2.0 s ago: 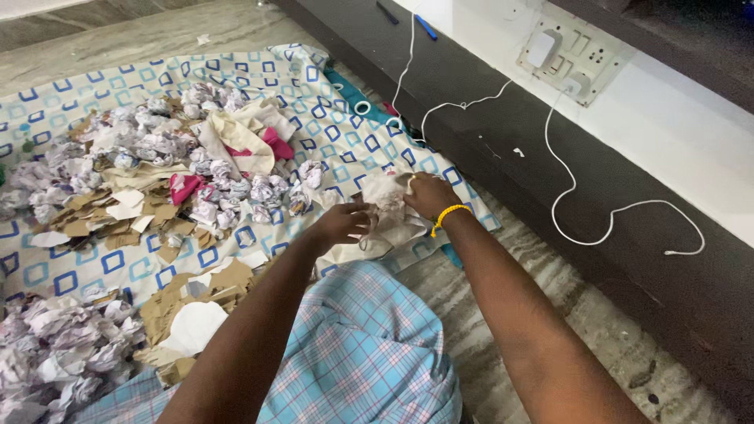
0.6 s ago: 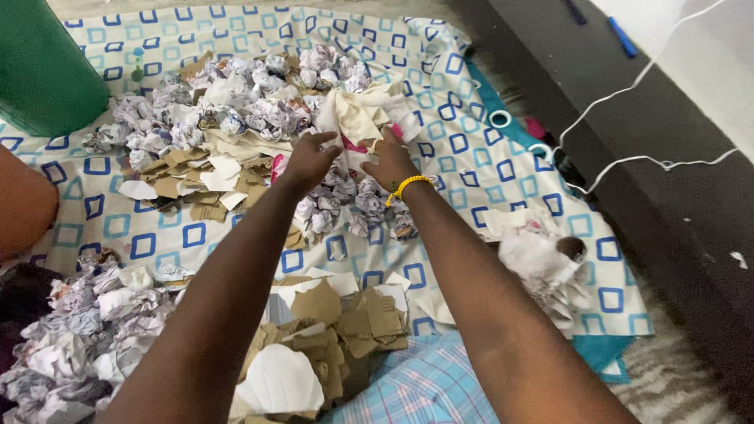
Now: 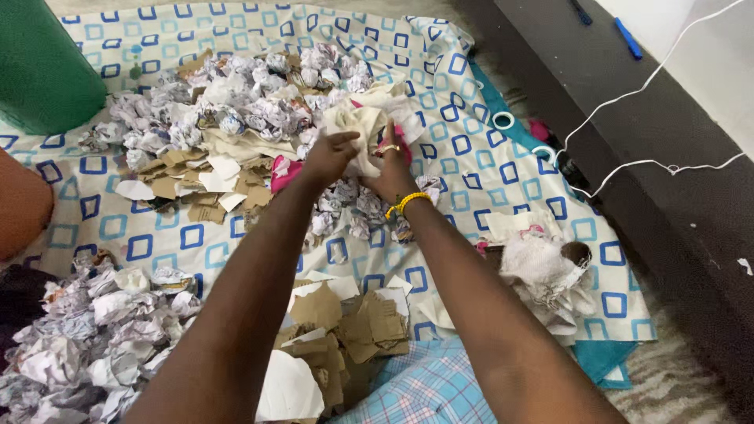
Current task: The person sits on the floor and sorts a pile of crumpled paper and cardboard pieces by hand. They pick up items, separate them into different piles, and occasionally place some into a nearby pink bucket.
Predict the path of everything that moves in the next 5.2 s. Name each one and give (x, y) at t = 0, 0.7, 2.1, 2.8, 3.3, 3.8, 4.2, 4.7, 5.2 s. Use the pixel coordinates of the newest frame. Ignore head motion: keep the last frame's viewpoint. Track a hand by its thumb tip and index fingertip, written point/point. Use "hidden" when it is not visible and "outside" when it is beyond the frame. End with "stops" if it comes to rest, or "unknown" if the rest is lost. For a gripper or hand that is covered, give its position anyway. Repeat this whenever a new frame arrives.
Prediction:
cream cloth scrap: (359, 130) (358, 134) (217, 180) (459, 231) (503, 258) (495, 251) (481, 269) (560, 272) (560, 272)
pink and white cloth bunch: (401, 130) (401, 130) (401, 130) (401, 130) (401, 130) (401, 130) (401, 130) (401, 130) (368, 118)
left hand: (358, 149)/(340, 126) (354, 146)/(344, 124) (205, 156)/(222, 120) (439, 235)/(434, 212) (478, 258)/(479, 246) (487, 274)/(484, 254) (441, 241)/(448, 229) (366, 163)/(370, 155) (368, 172)/(368, 141)
right hand: (357, 180)/(395, 120) (352, 150)/(367, 120) (239, 150)/(242, 126) (464, 200)/(476, 162) (530, 236)/(533, 222) (538, 230)/(542, 213) (492, 228)/(491, 213) (410, 159)/(410, 136) (391, 149)/(408, 105)

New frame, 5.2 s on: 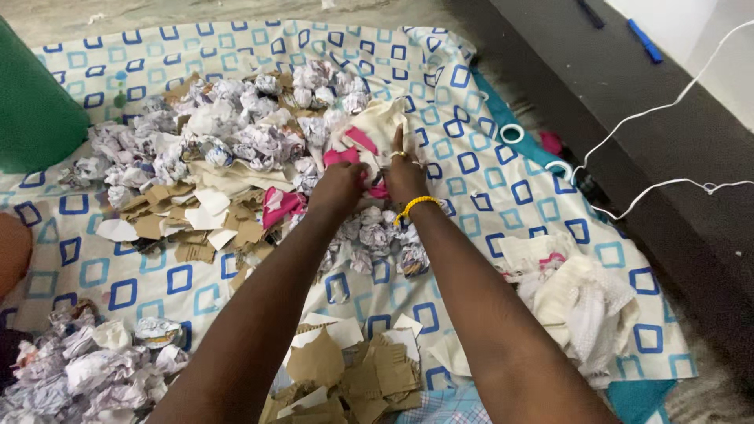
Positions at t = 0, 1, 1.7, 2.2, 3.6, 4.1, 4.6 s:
pink and white cloth bunch: (357, 151) (307, 197) (228, 295) outside (531, 340) (519, 329) (510, 291)
left hand: (365, 195)/(363, 165) (264, 156)/(292, 174) (212, 185)/(224, 180) (116, 196)/(160, 189) (489, 295)/(477, 279) (469, 283)/(473, 244) (480, 309)/(483, 264)
right hand: (387, 171)/(403, 126) (409, 150)/(414, 130) (321, 174)/(324, 183) (266, 183)/(273, 194) (502, 289)/(522, 246) (488, 311)/(508, 254) (488, 292)/(511, 255)

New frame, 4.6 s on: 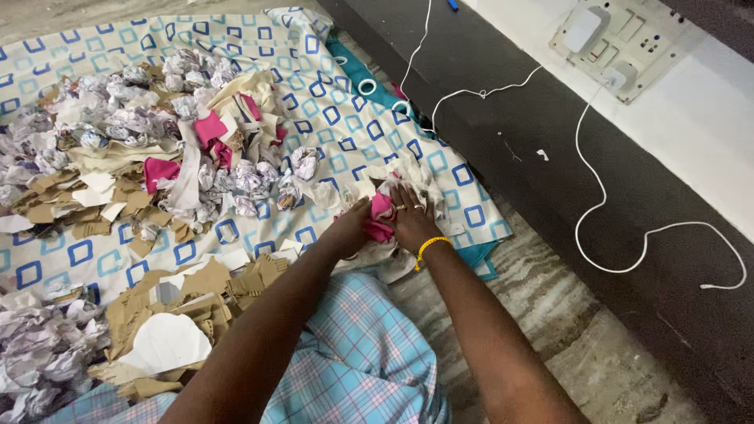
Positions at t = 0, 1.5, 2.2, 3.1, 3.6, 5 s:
pink and white cloth bunch: (382, 210) (417, 212) stops
bunch of cream and off-white cloth: (239, 115) (239, 115) (206, 100) (209, 140) (213, 179) (146, 152)
pink and beige cloth strip: (172, 173) (172, 173) (172, 168) (171, 164) (168, 214) (146, 210)
left hand: (375, 238)/(373, 202) (275, 149)/(269, 115) (235, 174)/(244, 161) (130, 138)/(144, 140) (140, 188)/(85, 188) (126, 186)/(127, 189)
right hand: (380, 223)/(394, 190) (306, 132)/(310, 127) (253, 139)/(266, 130) (281, 130)/(288, 130) (272, 166)/(290, 125) (236, 126)/(227, 124)

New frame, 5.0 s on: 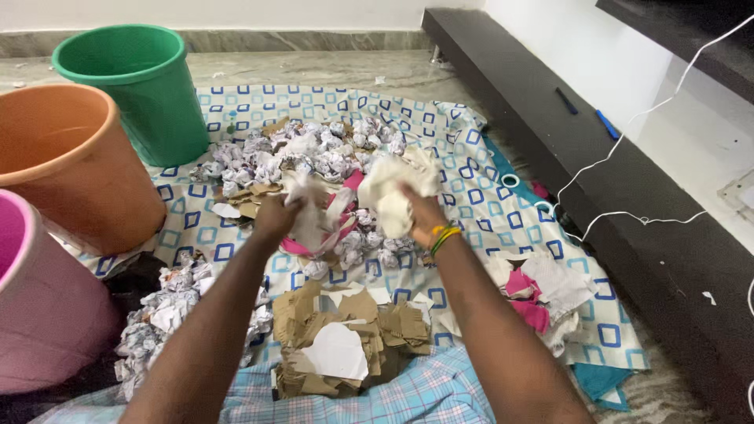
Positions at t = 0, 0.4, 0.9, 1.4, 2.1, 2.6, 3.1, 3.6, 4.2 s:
bunch of cream and off-white cloth: (386, 192) (391, 176) (331, 215) (311, 207) (424, 239) (537, 266) (525, 270) (520, 283) (542, 279)
small white crumpled scrap: hidden hidden hidden hidden hidden hidden (440, 255) (440, 255) (419, 239)
left hand: (302, 203)/(298, 205) (279, 177)/(291, 177) (316, 201)/(326, 196) (284, 167)/(305, 154) (383, 216)/(399, 210) (483, 271)/(473, 237) (480, 297)/(478, 264) (478, 321)/(476, 264) (412, 271)/(427, 258)
right hand: (403, 178)/(393, 174) (416, 181)/(404, 174) (356, 194)/(347, 190) (388, 170)/(329, 152) (431, 223)/(427, 216) (527, 247)/(534, 236) (502, 283)/(504, 264) (506, 278)/(501, 266) (491, 224)/(489, 220)

